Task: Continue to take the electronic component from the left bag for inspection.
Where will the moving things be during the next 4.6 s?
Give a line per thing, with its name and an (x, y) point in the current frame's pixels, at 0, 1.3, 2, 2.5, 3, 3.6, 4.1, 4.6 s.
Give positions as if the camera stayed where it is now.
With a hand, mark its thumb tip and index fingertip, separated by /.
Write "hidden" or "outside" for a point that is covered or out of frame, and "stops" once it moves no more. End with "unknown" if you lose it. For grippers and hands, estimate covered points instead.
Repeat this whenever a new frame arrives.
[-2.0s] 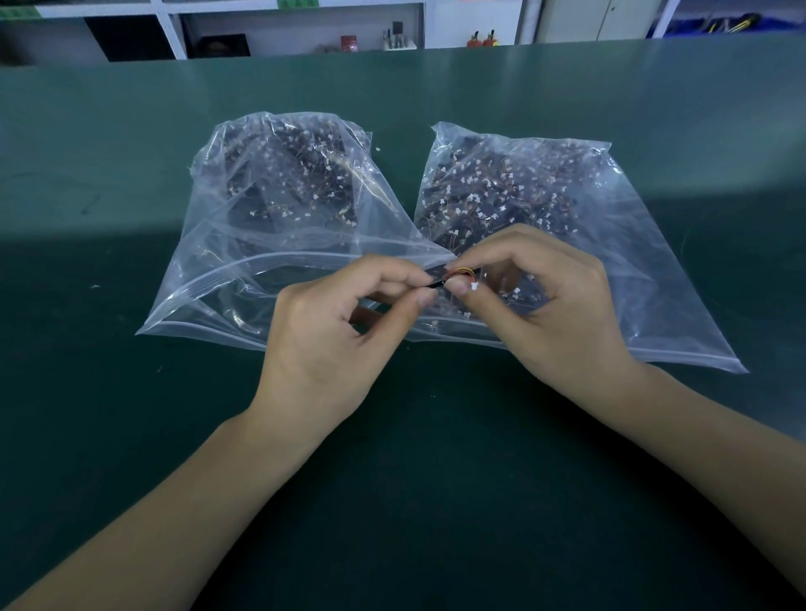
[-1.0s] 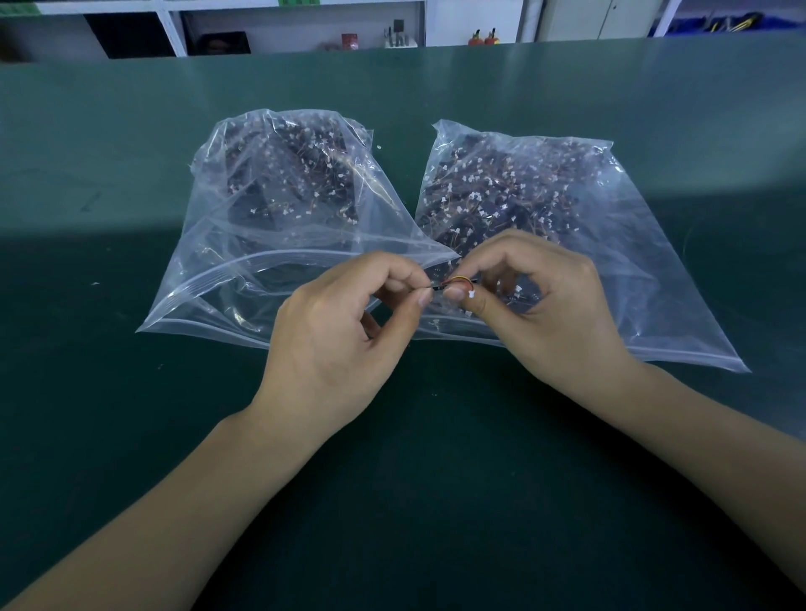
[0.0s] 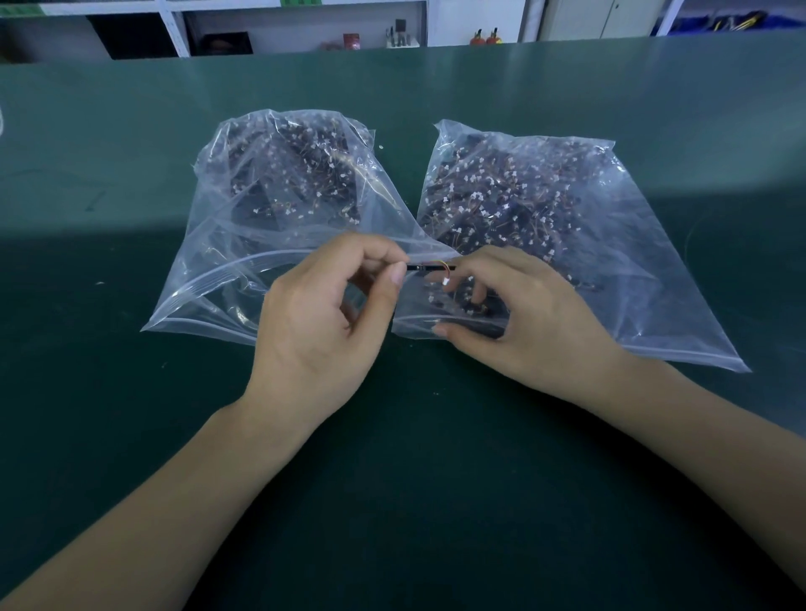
small black wired circuit board: hidden hidden (325, 303) (400, 273) (424, 280) (429, 285) (425, 286) (411, 274)
left hand: (390, 268)/(398, 266) (431, 313)/(421, 325) (354, 287)/(319, 291) (388, 270)/(379, 280) (415, 290)/(415, 280) (413, 291)/(411, 288) (413, 290)/(411, 287) (400, 279)/(405, 276)
right hand: (440, 324)/(443, 282) (456, 325)/(443, 302) (466, 322)/(440, 299) (450, 301)/(442, 280) (455, 284)/(454, 287) (456, 285)/(456, 290) (455, 289)/(455, 292) (446, 305)/(448, 278)

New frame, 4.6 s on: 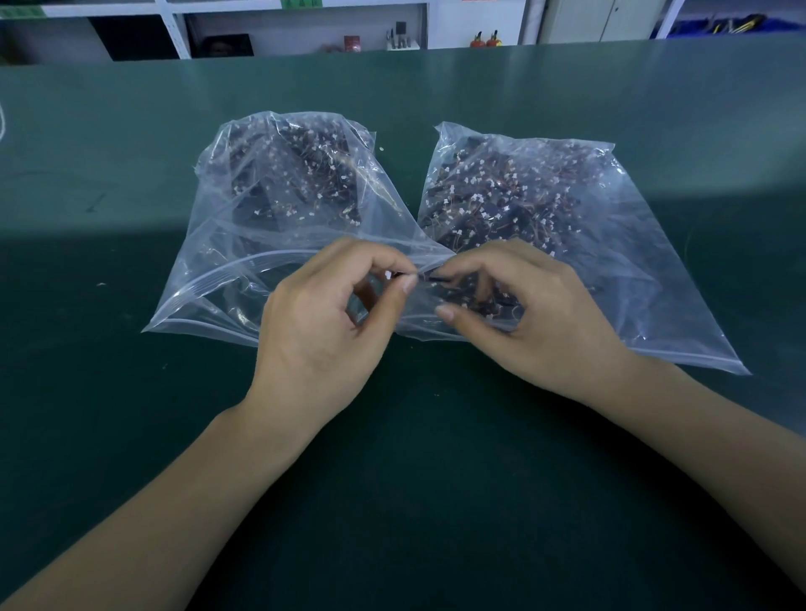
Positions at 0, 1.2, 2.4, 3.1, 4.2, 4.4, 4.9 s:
small black wired circuit board: (413, 276) (453, 324) hidden hidden hidden hidden hidden
small black wired circuit board: hidden hidden hidden (437, 291) (438, 293) (416, 280) (442, 313)
left hand: (402, 281)/(407, 277) (449, 333)/(446, 318) (370, 286)/(360, 297) (425, 294)/(414, 281) (416, 294)/(419, 298) (395, 285)/(397, 287) (420, 318)/(420, 318)
right hand: (448, 306)/(449, 279) (464, 304)/(450, 298) (446, 313)/(449, 292) (446, 299)/(452, 307) (448, 295)/(455, 311) (447, 331)/(442, 302) (468, 308)/(453, 290)

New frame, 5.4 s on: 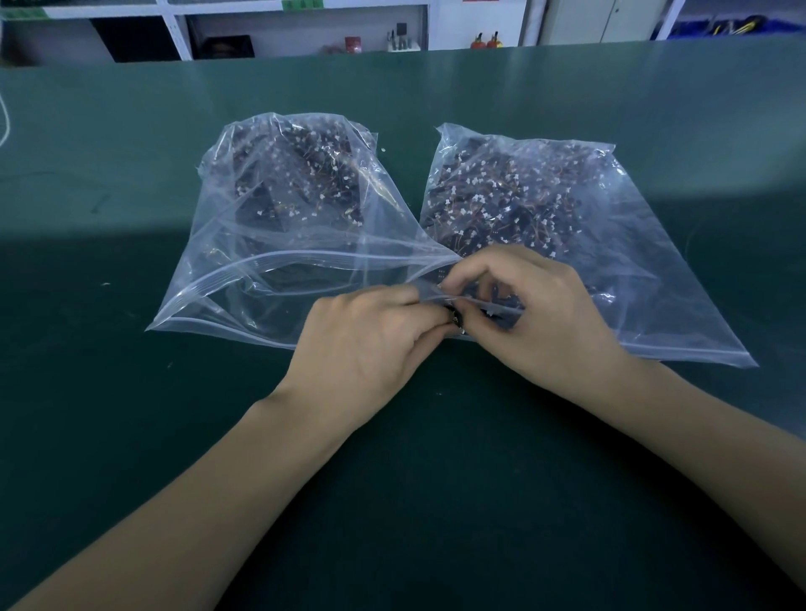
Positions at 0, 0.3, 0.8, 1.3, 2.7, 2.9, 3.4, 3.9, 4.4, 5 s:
small black wired circuit board: hidden hidden hidden hidden hidden hidden (359, 281) (430, 294) (426, 307) (425, 299)
left hand: (450, 325)/(448, 322) (448, 305)/(432, 311) (453, 316)/(448, 320) (408, 291)/(375, 326) (345, 249)/(343, 255) (344, 276)/(348, 275) (350, 284)/(355, 284) (391, 286)/(404, 287) (416, 309)/(413, 306) (410, 305)/(404, 305)
right hand: (468, 308)/(453, 291) (465, 303)/(458, 291) (466, 301)/(453, 286) (442, 332)/(442, 292) (427, 326)/(443, 316) (428, 325)/(443, 317) (442, 313)/(450, 311) (438, 313)/(431, 284) (446, 305)/(441, 303) (446, 305)/(448, 298)

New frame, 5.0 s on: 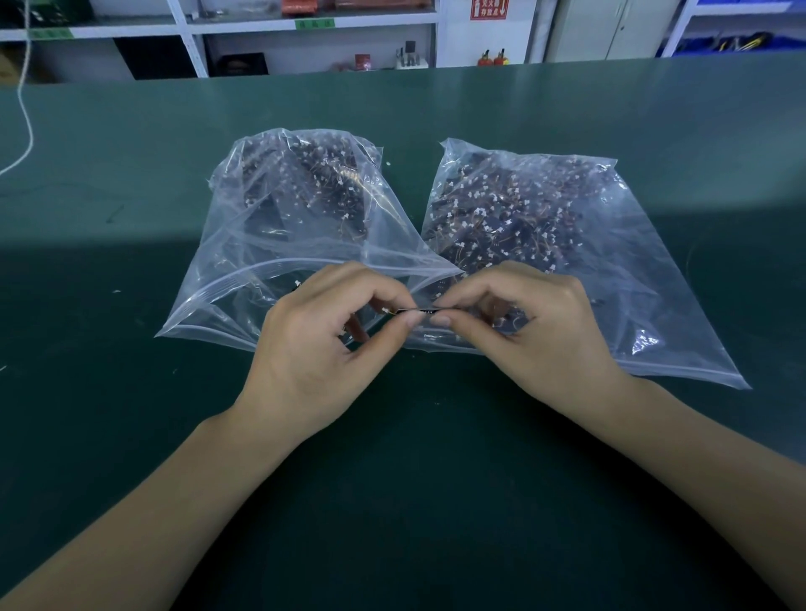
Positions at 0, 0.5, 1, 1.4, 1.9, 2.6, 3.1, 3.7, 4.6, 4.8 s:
small black wired circuit board: (423, 310) (425, 314) (426, 315) (421, 310) (450, 321) hidden hidden hidden hidden hidden
small black wired circuit board: hidden hidden hidden hidden hidden hidden (342, 317) (395, 296) (428, 309) (428, 311)
left hand: (408, 315)/(403, 315) (408, 315)/(403, 315) (409, 315)/(404, 315) (392, 307)/(394, 311) (409, 320)/(412, 328) (346, 293)/(331, 307) (341, 314)/(334, 316) (379, 292)/(374, 296) (406, 310)/(398, 306) (407, 313)/(402, 315)
right hand: (444, 316)/(446, 309) (444, 317)/(449, 315) (442, 313)/(446, 311) (467, 335)/(449, 310) (470, 320)/(455, 300) (460, 329)/(447, 305) (444, 335)/(442, 306) (441, 318)/(435, 288) (446, 314)/(450, 312) (446, 315)/(450, 313)

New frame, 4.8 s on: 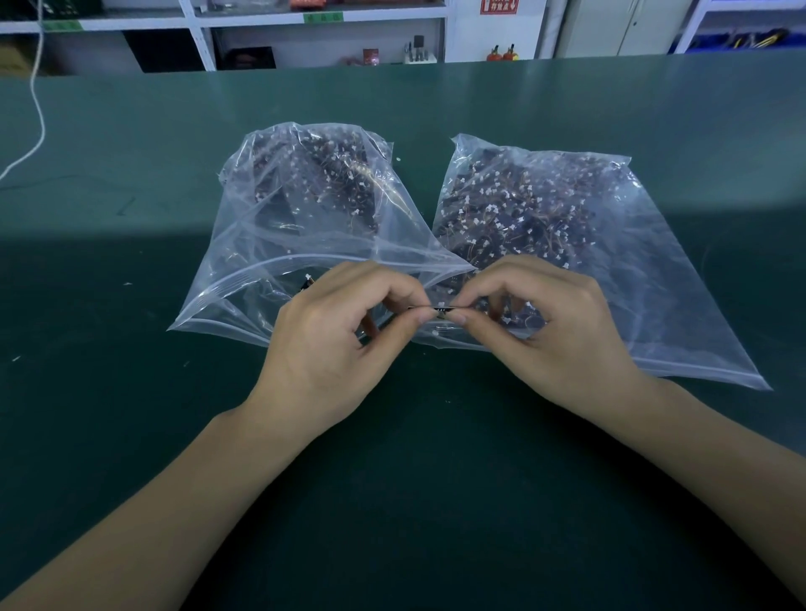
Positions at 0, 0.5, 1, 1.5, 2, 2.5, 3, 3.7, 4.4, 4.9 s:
small black wired circuit board: (441, 309) (440, 315) (452, 316) (466, 324) hidden hidden hidden hidden hidden hidden
small black wired circuit board: hidden hidden hidden hidden hidden hidden (363, 311) (452, 307) stops
left hand: (420, 310)/(415, 312) (421, 311)/(419, 313) (416, 307)/(421, 309) (430, 327)/(435, 336) (363, 284)/(349, 302) (320, 294)/(337, 285) (375, 287)/(396, 281) (426, 310)/(437, 305) (423, 304)/(412, 329) (423, 305)/(415, 328)
right hand: (459, 312)/(463, 310) (456, 317)/(463, 312) (491, 321)/(472, 301) (481, 313)/(479, 304) (471, 325)/(466, 314) (454, 333)/(461, 314) (449, 330)/(450, 289) (451, 317)/(451, 317) (459, 306)/(463, 310) (458, 306)/(464, 312)

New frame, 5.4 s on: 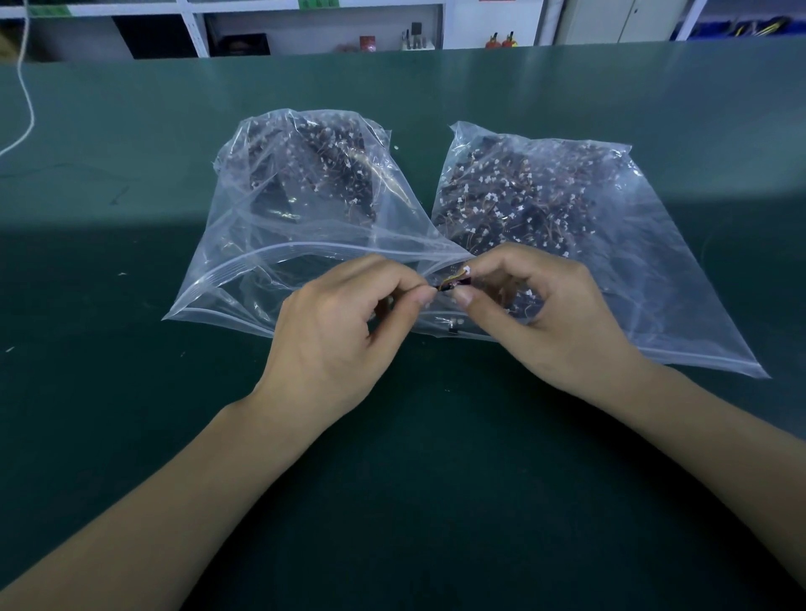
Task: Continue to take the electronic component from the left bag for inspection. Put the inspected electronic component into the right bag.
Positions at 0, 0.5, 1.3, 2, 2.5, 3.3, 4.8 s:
small black wired circuit board: (451, 282) (451, 311) (461, 316) hidden hidden hidden hidden
small black wired circuit board: hidden hidden hidden hidden (345, 294) (447, 297) (450, 298)
left hand: (417, 289)/(414, 299) (411, 293)/(426, 295) (444, 331)/(437, 330) (392, 275)/(357, 315) (366, 289)/(336, 286) (424, 297)/(421, 300) (426, 306)/(423, 314)
right hand: (460, 296)/(458, 289) (483, 308)/(462, 289) (480, 307)/(463, 290) (468, 319)/(459, 305) (457, 328)/(458, 308) (455, 302)/(460, 298) (456, 301)/(453, 306)

